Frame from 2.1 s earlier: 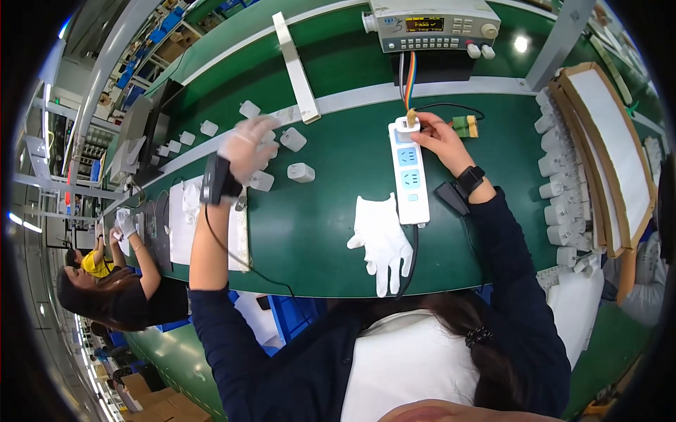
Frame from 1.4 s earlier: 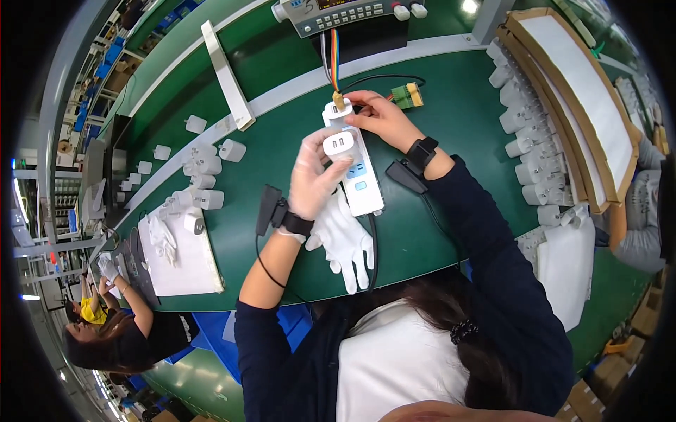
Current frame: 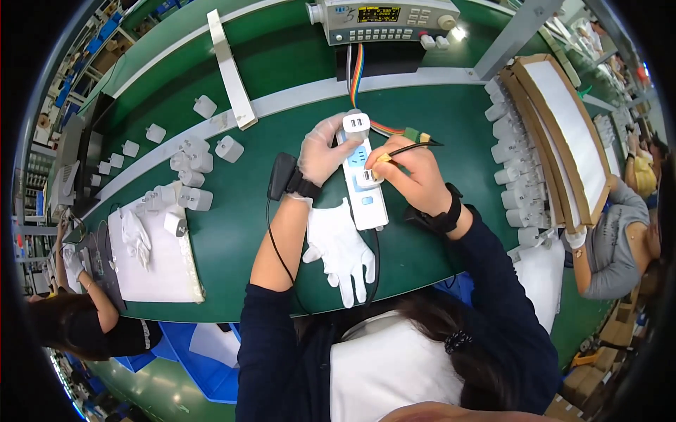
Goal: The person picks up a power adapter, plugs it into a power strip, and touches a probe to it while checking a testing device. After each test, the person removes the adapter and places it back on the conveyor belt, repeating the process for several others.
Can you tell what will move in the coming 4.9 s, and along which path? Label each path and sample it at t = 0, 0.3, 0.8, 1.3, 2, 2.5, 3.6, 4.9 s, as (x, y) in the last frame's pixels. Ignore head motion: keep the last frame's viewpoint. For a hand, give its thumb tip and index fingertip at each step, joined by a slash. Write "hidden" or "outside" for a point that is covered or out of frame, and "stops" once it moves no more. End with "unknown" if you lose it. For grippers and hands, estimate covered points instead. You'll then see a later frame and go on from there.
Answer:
yellow test probe with black cable: (383, 158) (380, 166) (370, 174) (360, 176) (366, 174) stops
white USB power adapter: (356, 124) (322, 80) (319, 60) (319, 60) (319, 60) (319, 60) (319, 60) hidden
white USB power adapter: (205, 107) (205, 107) (219, 87) (228, 76) (353, 126) stops
left hand: (357, 140)/(352, 114) (325, 98)/(313, 70) (231, 93)/(227, 89) (241, 87)/(235, 75) (351, 144)/(347, 114) (365, 194)/(364, 162) stops
right hand: (379, 162)/(374, 165) (374, 175)/(369, 171) (370, 187)/(361, 171) (373, 177)/(358, 164) (384, 162)/(361, 163) (373, 176)/(363, 172) (372, 184)/(362, 175) (368, 185)/(360, 175)

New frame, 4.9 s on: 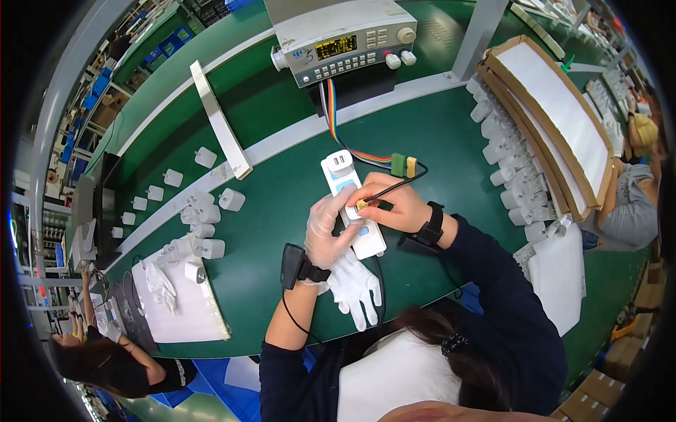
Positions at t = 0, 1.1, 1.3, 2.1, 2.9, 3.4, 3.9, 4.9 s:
yellow test probe with black cable: (361, 204) (347, 154) (350, 153) (337, 152) (335, 150) (340, 148) (339, 159) (339, 155)
white USB power adapter: (356, 211) (360, 209) (360, 209) (360, 209) (333, 201) (268, 244) stops
white USB power adapter: (205, 157) (205, 157) (205, 157) (247, 224) (242, 229) stops
left hand: (362, 222)/(357, 194) (348, 215)/(342, 184) (255, 144)/(251, 124) (247, 230)/(249, 211) (341, 217)/(331, 184) (266, 246)/(262, 224) (211, 156)/(209, 150) (354, 205)/(345, 177)
right hand: (362, 215)/(354, 207) (344, 161)/(339, 158) (346, 162)/(341, 158) (338, 160)/(332, 157) (338, 159)/(331, 156) (342, 156)/(337, 157) (341, 165)/(336, 164) (339, 166)/(333, 160)

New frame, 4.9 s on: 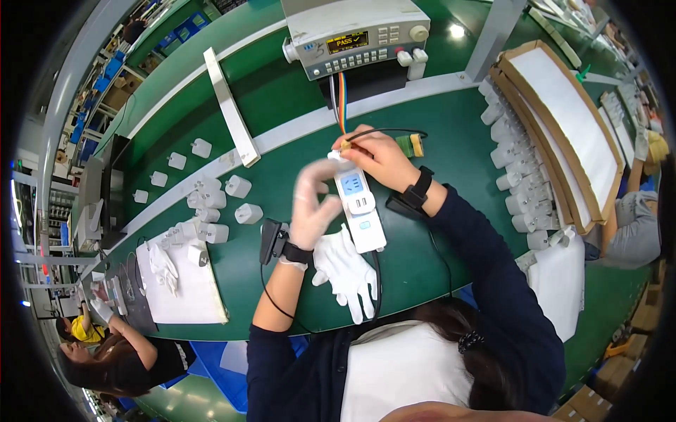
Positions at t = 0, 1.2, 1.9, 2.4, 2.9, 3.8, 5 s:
yellow test probe with black cable: (345, 145) (371, 195) (365, 195) (363, 194) (364, 196) (383, 135) (350, 137)
white USB power adapter: (341, 158) (269, 113) (294, 96) (294, 96) (294, 96) (294, 96) hidden
white USB power adapter: (360, 203) (360, 203) (360, 203) (360, 203) (360, 203) (308, 216) (282, 97)
white USB power adapter: (202, 148) (202, 148) (310, 112) (342, 147) stops
white USB power adapter: (176, 160) (176, 160) (176, 160) (176, 160) (176, 160) (176, 160) (259, 141)
left hand: (357, 194)/(349, 166) (265, 105)/(264, 100) (315, 127)/(314, 104) (350, 163)/(344, 139) (346, 200)/(337, 160) (314, 229)/(305, 193) (266, 155)/(262, 132)
right hand: (344, 155)/(339, 149) (368, 204)/(362, 198) (364, 204)/(356, 195) (362, 204)/(354, 195) (364, 198)/(357, 191) (410, 115)/(386, 127) (348, 147)/(345, 145)

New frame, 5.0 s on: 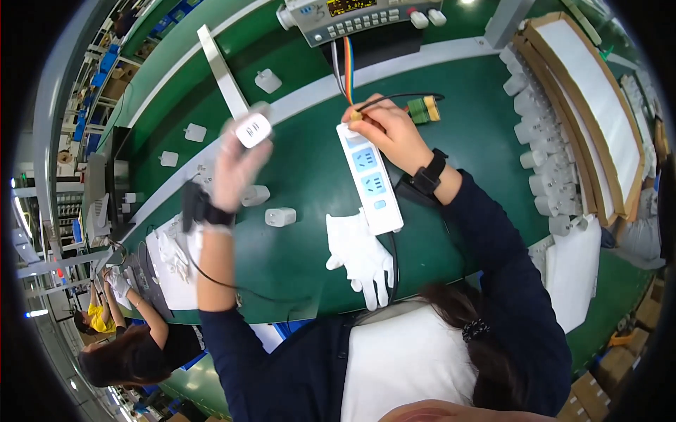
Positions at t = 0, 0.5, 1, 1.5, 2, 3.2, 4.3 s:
yellow test probe with black cable: (356, 115) (348, 121) (350, 119) (383, 160) (378, 181) (373, 180) (363, 108)
white USB power adapter: (353, 131) (353, 131) (346, 136) (349, 130) (265, 91) (281, 80) (281, 80)
white USB power adapter: (252, 131) (371, 189) (370, 190) (370, 190) (370, 190) (370, 190) (363, 186)
white USB power adapter: (194, 133) (194, 133) (194, 133) (194, 133) (194, 133) (348, 132) (345, 136)
left hand: (264, 142)/(257, 117) (372, 201)/(368, 169) (356, 145)/(345, 113) (357, 142)/(345, 112) (260, 86)/(255, 75) (354, 145)/(344, 117) (366, 195)/(357, 161)
right hand: (355, 126)/(351, 123) (346, 131)/(340, 122) (351, 129)/(348, 120) (379, 178)/(376, 174) (374, 194)/(368, 185) (373, 191)/(365, 182) (361, 119)/(359, 120)

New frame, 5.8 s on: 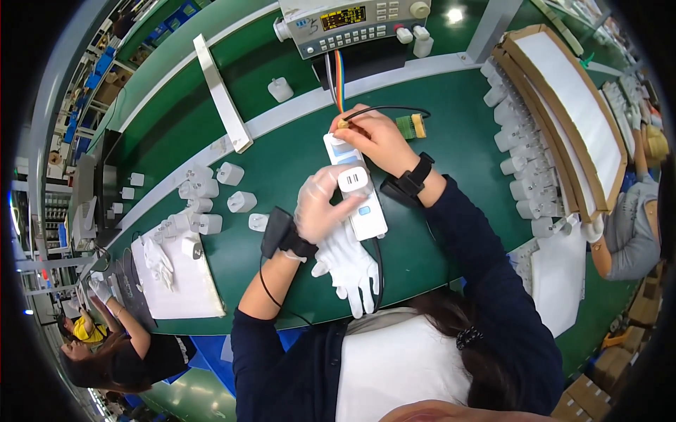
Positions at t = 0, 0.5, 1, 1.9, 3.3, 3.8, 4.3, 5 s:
yellow test probe with black cable: (343, 123) (342, 124) (371, 107) (362, 183) (369, 179) (357, 116) (349, 124) (347, 118)
white USB power adapter: (242, 202) (242, 202) (242, 202) (242, 202) (242, 202) (242, 202) (242, 202) (262, 199)
white USB power adapter: (338, 140) (339, 140) (343, 133) (256, 104) (287, 85) stops
white USB power adapter: (353, 179) (358, 189) (358, 189) (358, 189) (358, 189) (363, 189) (265, 86) (289, 85)
left hand: (360, 198)/(355, 169) (341, 151)/(330, 124) (351, 149)/(343, 122) (264, 110)/(263, 93) (345, 167)/(333, 137) (367, 200)/(368, 173) (267, 84)/(263, 66) (259, 203)/(263, 180)
right hand: (342, 133)/(339, 130) (340, 134)/(338, 130) (364, 121)/(363, 129) (362, 193)/(358, 189) (364, 188)/(359, 182) (351, 125)/(350, 126) (344, 133)/(346, 134) (345, 128)/(344, 127)

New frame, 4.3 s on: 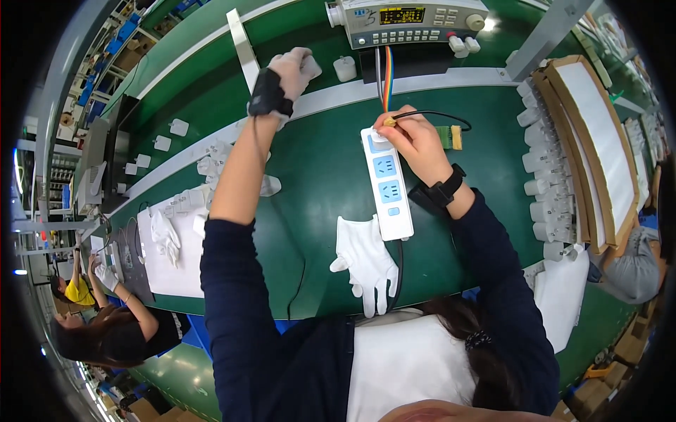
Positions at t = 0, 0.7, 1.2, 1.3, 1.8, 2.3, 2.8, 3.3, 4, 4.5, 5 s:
yellow test probe with black cable: (390, 121) (388, 115) (385, 117) (383, 117) (384, 120) (383, 118) (384, 123) (432, 92) (423, 175) (424, 175) (401, 190)
white USB power adapter: (380, 136) (380, 136) (380, 136) (380, 136) (380, 136) (380, 136) (380, 136) (387, 131) (256, 145) (209, 217) hidden
white USB power adapter: (269, 186) (292, 184) (399, 181) (401, 180) (408, 188) (391, 169) (396, 189) stops
white USB power adapter: (309, 69) (341, 72) (341, 72) (341, 72) (341, 72) (341, 72) (341, 72) hidden hidden hidden hidden
left hand: (307, 66)/(305, 48) (282, 186)/(290, 163) (388, 191)/(397, 162) (389, 193)/(402, 166) (390, 201)/(403, 173) (382, 185)/(381, 152) (380, 173)/(382, 140) (389, 148)/(387, 121) (265, 159)/(244, 132) (195, 198)/(184, 177) (234, 99)/(231, 94)
right hand: (384, 129)/(384, 130) (385, 125)/(383, 123) (382, 128)/(378, 124) (384, 127)/(379, 125) (380, 132)/(376, 125) (382, 128)/(378, 126) (380, 131)/(377, 127) (408, 110)/(399, 113) (415, 182)/(410, 179) (415, 181)/(410, 175) (394, 199)/(390, 190)

